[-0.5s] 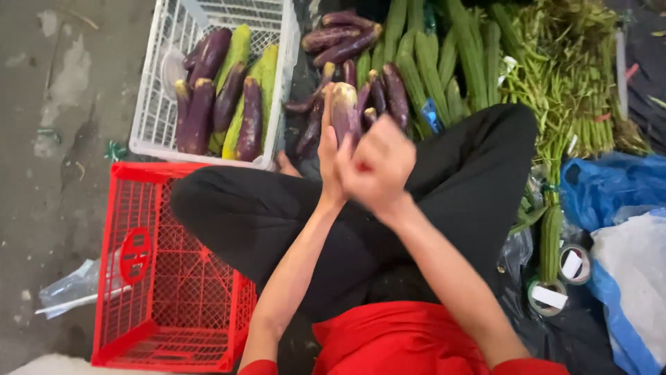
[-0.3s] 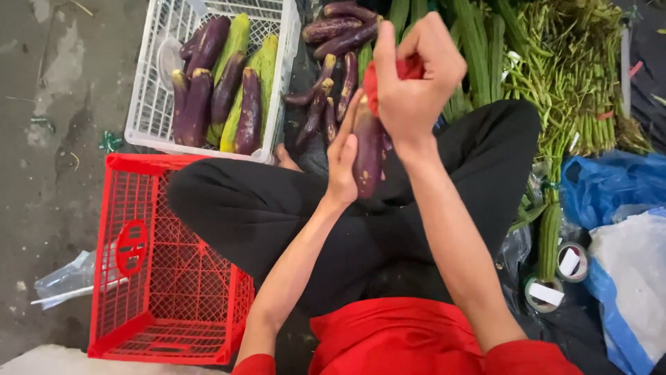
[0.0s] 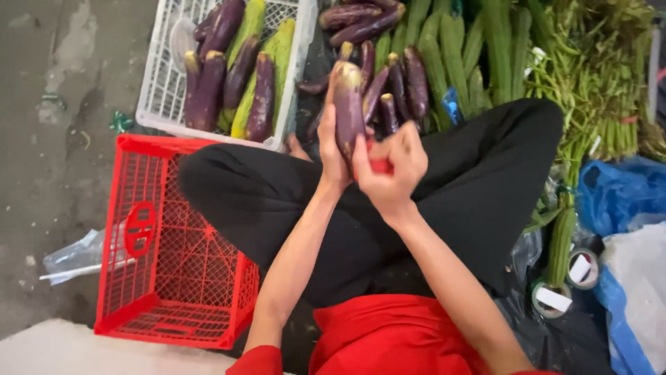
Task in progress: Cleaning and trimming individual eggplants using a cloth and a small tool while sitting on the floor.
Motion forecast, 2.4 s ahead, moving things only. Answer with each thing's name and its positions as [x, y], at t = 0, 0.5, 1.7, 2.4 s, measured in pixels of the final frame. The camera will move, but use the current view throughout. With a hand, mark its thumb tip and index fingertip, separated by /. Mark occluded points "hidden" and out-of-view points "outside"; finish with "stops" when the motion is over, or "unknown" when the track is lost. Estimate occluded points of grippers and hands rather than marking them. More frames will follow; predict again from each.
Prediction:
purple eggplant: [349, 115] [390, 148] [370, 139] [369, 138]
red cloth: [378, 164] [423, 110] [407, 90] [401, 113]
left hand: [332, 108]/[338, 74] [383, 125]/[393, 95] [354, 108]/[382, 119] [353, 108]/[373, 130]
right hand: [361, 136]/[373, 160] [409, 71]/[428, 106] [391, 53]/[405, 81] [386, 75]/[404, 112]

